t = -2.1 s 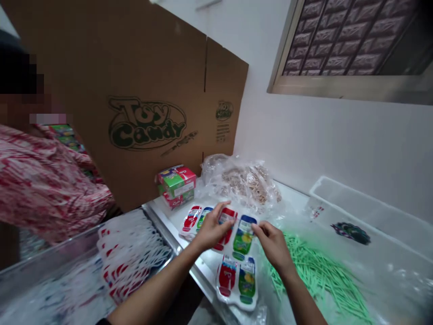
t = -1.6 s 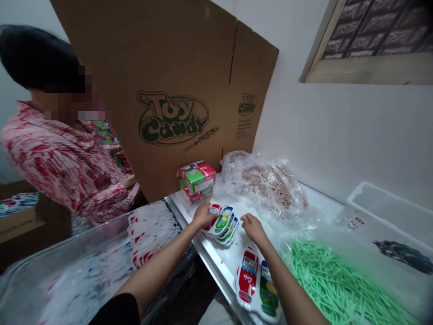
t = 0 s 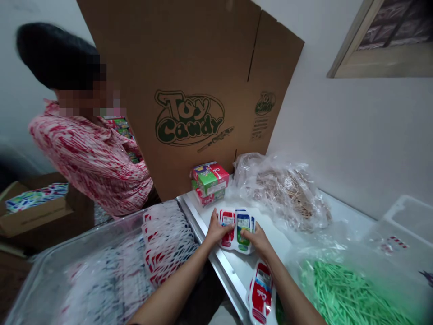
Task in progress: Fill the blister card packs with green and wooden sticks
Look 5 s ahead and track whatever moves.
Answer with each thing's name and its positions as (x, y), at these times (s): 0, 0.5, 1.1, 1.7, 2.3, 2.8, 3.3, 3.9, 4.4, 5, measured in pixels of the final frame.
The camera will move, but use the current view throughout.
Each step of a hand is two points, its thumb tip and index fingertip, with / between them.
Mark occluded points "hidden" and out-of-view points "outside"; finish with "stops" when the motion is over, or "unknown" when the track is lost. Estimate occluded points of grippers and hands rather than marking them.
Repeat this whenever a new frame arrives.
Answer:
stack of filled blister packs: (236, 232) (252, 237) (254, 231) (256, 223) (250, 230) (250, 230) (253, 230) (250, 231) (247, 231) (245, 228)
left hand: (235, 226)/(225, 210) (244, 253)/(243, 225) (247, 243)/(247, 222) (249, 235)/(246, 217) (245, 247)/(240, 216) (246, 245)/(243, 221) (247, 242)/(246, 224) (248, 241)/(246, 227) (250, 246)/(245, 218) (249, 242)/(246, 225)
right hand: (241, 231)/(243, 224) (253, 253)/(251, 231) (252, 245)/(249, 227) (255, 235)/(255, 218) (252, 248)/(256, 221) (251, 246)/(250, 227) (252, 243)/(253, 224) (253, 252)/(262, 220) (258, 245)/(254, 208) (255, 237)/(246, 209)

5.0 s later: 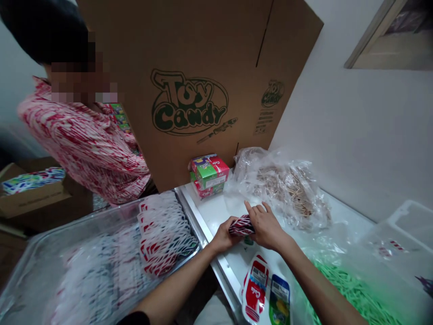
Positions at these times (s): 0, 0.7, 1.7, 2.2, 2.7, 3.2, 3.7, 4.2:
stack of filled blister packs: (243, 227) (243, 233) (198, 300) (186, 298) (186, 300) (189, 298) stops
right hand: (251, 234)/(244, 205) (250, 237)/(250, 230) (210, 282)/(211, 283) (193, 288)/(193, 287) (194, 289)/(194, 286) (196, 289)/(191, 282) (199, 292)/(195, 286) (197, 290)/(196, 289)

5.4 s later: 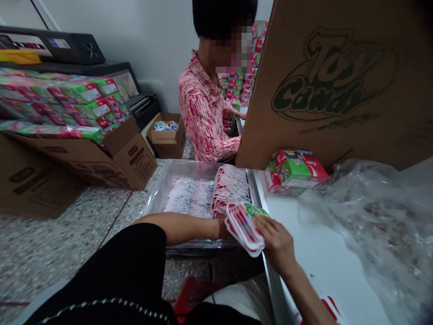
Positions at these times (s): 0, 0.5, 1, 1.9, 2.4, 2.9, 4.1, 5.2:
stack of filled blister packs: (246, 227) (240, 242) (243, 241) (244, 233) (235, 227) (230, 227) (237, 220) (237, 220)
right hand: (259, 233)/(252, 222) (251, 246)/(242, 236) (253, 241)/(247, 241) (257, 234)/(260, 239) (245, 230)/(245, 230) (238, 232)/(234, 227) (272, 256)/(267, 247) (264, 285)/(258, 272)

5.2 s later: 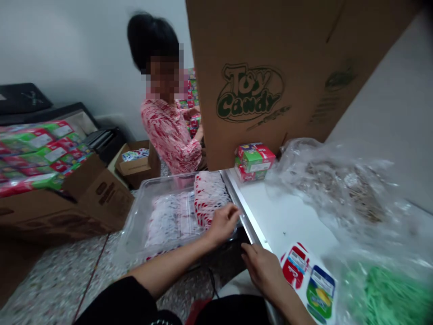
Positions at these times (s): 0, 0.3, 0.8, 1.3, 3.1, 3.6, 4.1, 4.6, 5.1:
red and green blister pack: (308, 282) (310, 279) (336, 280) outside outside outside outside outside outside
left hand: (238, 211)/(239, 211) (306, 260)/(289, 244) (316, 255)/(312, 258) outside outside (415, 321)/outside outside outside outside
right hand: (246, 255)/(241, 248) (274, 309)/(265, 302) (352, 324)/(399, 318) outside outside unknown

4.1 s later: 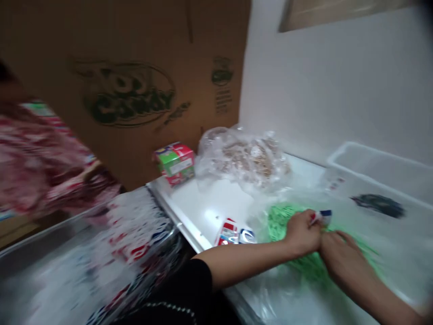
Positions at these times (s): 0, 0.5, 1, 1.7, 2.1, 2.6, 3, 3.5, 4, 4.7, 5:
red and green blister pack: (321, 219) (324, 222) (312, 228) (312, 244) (311, 248) (321, 262) (309, 277) (311, 282) (321, 296) (324, 303) (323, 302)
small bunch of green sticks: hidden hidden hidden (331, 247) (330, 255) (337, 260) (323, 242) (319, 246) (330, 257) (340, 265) (348, 262)
left hand: (321, 219)/(323, 224) (324, 209)/(324, 218) (319, 221)/(309, 226) (315, 248)/(306, 243) (314, 254)/(305, 245) (317, 267)/(321, 270) (334, 267)/(321, 271) (329, 266)/(324, 270) (342, 281)/(333, 283) (342, 284)/(343, 285) (341, 284)/(340, 289)

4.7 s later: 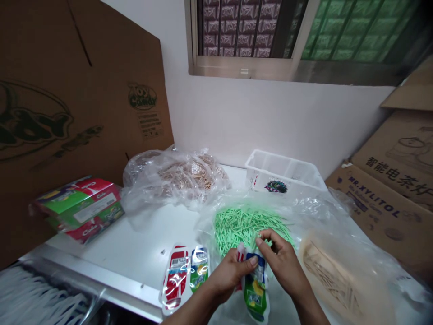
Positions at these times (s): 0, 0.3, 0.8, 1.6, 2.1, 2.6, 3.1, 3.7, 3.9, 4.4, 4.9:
red and green blister pack: (254, 283) (253, 284) (256, 255) (254, 248) (258, 244) (281, 224) (348, 232) (328, 220) (321, 219) (285, 220) (278, 219)
small bunch of wooden sticks: hidden hidden hidden (326, 272) (323, 264) (339, 262) (347, 255) (359, 244) (334, 245) (318, 260) (328, 259)
left hand: (259, 260)/(263, 260) (259, 260)/(262, 264) (259, 259)/(259, 255) (256, 240)/(255, 253) (257, 235)/(256, 247) (280, 219)/(282, 228) (343, 234)/(351, 238) (327, 219)/(331, 226) (319, 218)/(321, 226) (289, 219)/(287, 228) (280, 218)/(279, 230)
right hand: (258, 240)/(257, 242) (259, 242)/(254, 233) (277, 247)/(272, 251) (324, 275)/(333, 275) (333, 274)/(329, 275) (342, 264)/(338, 266) (342, 265)/(333, 263) (349, 238)/(338, 234) (343, 242)/(330, 242) (317, 265)/(323, 272) (331, 262)/(329, 263)

